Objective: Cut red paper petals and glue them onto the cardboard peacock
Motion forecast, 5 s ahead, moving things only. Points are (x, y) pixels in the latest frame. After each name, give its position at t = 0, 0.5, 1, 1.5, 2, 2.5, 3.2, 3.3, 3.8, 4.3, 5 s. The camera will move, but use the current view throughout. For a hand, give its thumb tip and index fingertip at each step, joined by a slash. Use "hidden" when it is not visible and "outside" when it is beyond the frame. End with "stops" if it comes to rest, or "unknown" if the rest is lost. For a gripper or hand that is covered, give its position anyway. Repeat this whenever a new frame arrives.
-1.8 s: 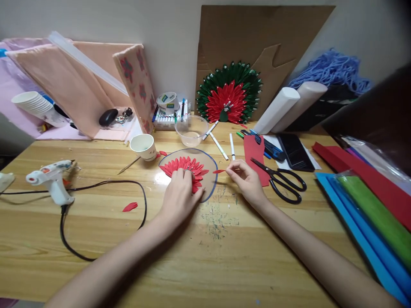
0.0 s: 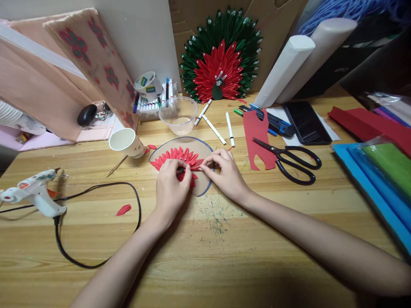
right hand: (203, 166)/(202, 167) (203, 172)/(202, 169) (204, 169)/(200, 167) (203, 171)/(197, 171) (204, 170)/(201, 168) (206, 167)/(205, 167) (205, 168)/(203, 166) (205, 167)/(203, 166) (196, 168)/(197, 170) stops

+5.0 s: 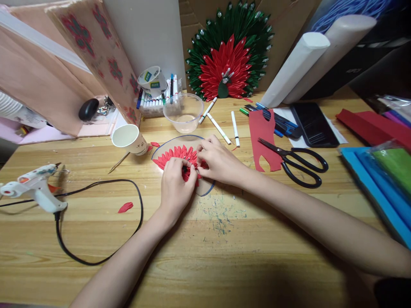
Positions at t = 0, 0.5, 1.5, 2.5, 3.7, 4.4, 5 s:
semicircular cardboard peacock with red tail: (184, 163) (184, 163) (184, 163) (189, 164) (200, 167) stops
left hand: (192, 168)/(193, 170) (192, 168)/(192, 170) (199, 172)/(196, 170) (157, 156)/(157, 158) (171, 180)/(172, 185) stops
right hand: (198, 165)/(201, 169) (197, 166)/(200, 168) (219, 161)/(216, 162) (235, 162)/(230, 158) (228, 159)/(224, 151) (229, 159)/(226, 155) (227, 158)/(226, 155)

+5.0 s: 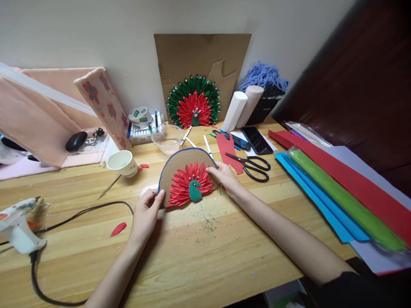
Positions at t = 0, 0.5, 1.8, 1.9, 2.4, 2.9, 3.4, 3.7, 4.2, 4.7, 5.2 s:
semicircular cardboard peacock with red tail: (188, 178) (189, 178) (188, 178) (188, 178) (189, 178) (188, 179) (189, 180) (183, 179) (190, 164) (176, 178) (203, 140)
left hand: (166, 192)/(167, 197) (165, 193)/(166, 199) (166, 193)/(166, 200) (166, 193)/(166, 200) (166, 193)/(166, 201) (166, 193)/(166, 201) (166, 193)/(166, 199) (158, 190)/(161, 195) (147, 189)/(152, 188) (152, 190)/(157, 192) (148, 191)/(155, 195)
right hand: (205, 168)/(204, 167) (206, 168)/(205, 166) (206, 168)/(204, 167) (206, 168)/(204, 167) (205, 167)/(203, 167) (205, 166)/(204, 168) (207, 164)/(205, 169) (207, 169)/(207, 173) (216, 161)/(214, 163) (203, 173)/(206, 178) (223, 156)/(223, 163)

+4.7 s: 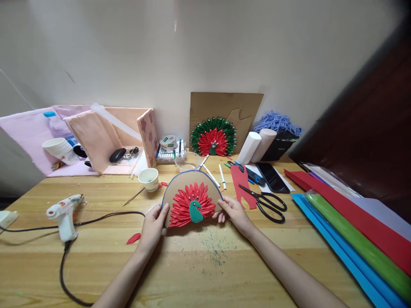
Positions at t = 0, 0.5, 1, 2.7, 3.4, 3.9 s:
semicircular cardboard peacock with red tail: (192, 198) (220, 168) (196, 184) (184, 197) stops
red paper sheet with cutouts: (242, 184) (242, 184) (242, 184) (250, 181) (249, 181) (258, 176)
black scissors: (261, 200) (261, 200) (261, 200) hidden (278, 186) (287, 192)
left hand: (172, 205)/(174, 208) (169, 205)/(172, 211) (168, 204)/(168, 200) (251, 182)/(250, 184) (238, 178)/(231, 181) (255, 181)/(251, 185)
right hand: (218, 199)/(219, 205) (238, 186)/(237, 193) (220, 196)/(222, 202) unknown

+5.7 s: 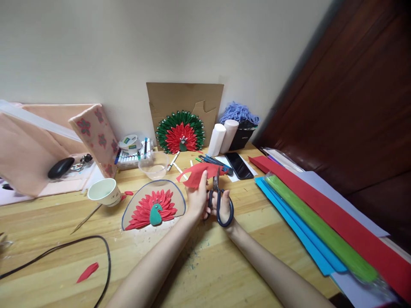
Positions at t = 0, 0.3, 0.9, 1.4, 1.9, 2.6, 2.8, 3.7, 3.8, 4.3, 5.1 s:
red paper sheet with cutouts: (200, 174) (198, 173) (193, 172) (190, 169) (193, 171) (193, 169) (191, 167) (191, 168) (191, 168) (191, 172) (201, 178)
black scissors: (218, 197) (216, 197) (211, 201) (211, 202) (215, 199) (212, 199) (210, 201) (207, 207) (208, 207) (207, 208) (212, 199)
left hand: (207, 172)/(207, 180) (203, 170)/(204, 180) (200, 167)/(198, 169) (201, 166)/(201, 181) (203, 170)/(203, 183) (193, 162)/(194, 171) (189, 160)/(190, 165) (197, 166)/(193, 175) (198, 166)/(192, 175) (195, 166)/(191, 176) (197, 159)/(193, 173)
right hand: (228, 189)/(207, 201) (222, 192)/(208, 201) (208, 196)/(204, 205) (220, 197)/(200, 205) (225, 192)/(206, 202) (214, 195)/(207, 205) (212, 198)/(205, 206) (219, 202)/(199, 216) (220, 201)/(199, 215) (218, 206)/(199, 217) (219, 198)/(206, 205)

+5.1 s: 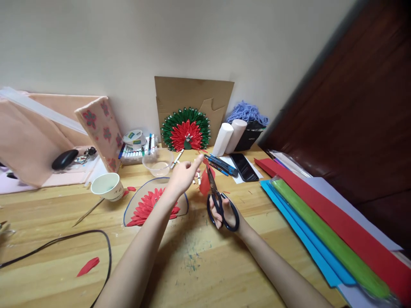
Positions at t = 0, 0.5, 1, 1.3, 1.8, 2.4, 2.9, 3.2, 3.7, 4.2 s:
red paper sheet with cutouts: (207, 178) (212, 169) (211, 171) (212, 172) (214, 177) stops
black scissors: (217, 200) (218, 201) (218, 201) (220, 199) (219, 198) (218, 199) (218, 201) (218, 200) (218, 199) (232, 190)
left hand: (204, 158)/(199, 172) (208, 164)/(206, 168) (209, 165)/(205, 169) (212, 169)/(207, 172) (217, 171)/(209, 174) (213, 170)/(206, 174) (212, 171)/(206, 174) (210, 172)/(206, 177) (209, 170)/(204, 175) (211, 174)/(209, 178)
right hand: (225, 199)/(210, 206) (226, 199)/(210, 206) (230, 194)/(209, 207) (231, 191)/(206, 203) (228, 192)/(210, 204) (216, 196)/(211, 203) (225, 199)/(210, 207) (222, 198)/(212, 206) (214, 197)/(212, 203) (221, 185)/(220, 191)

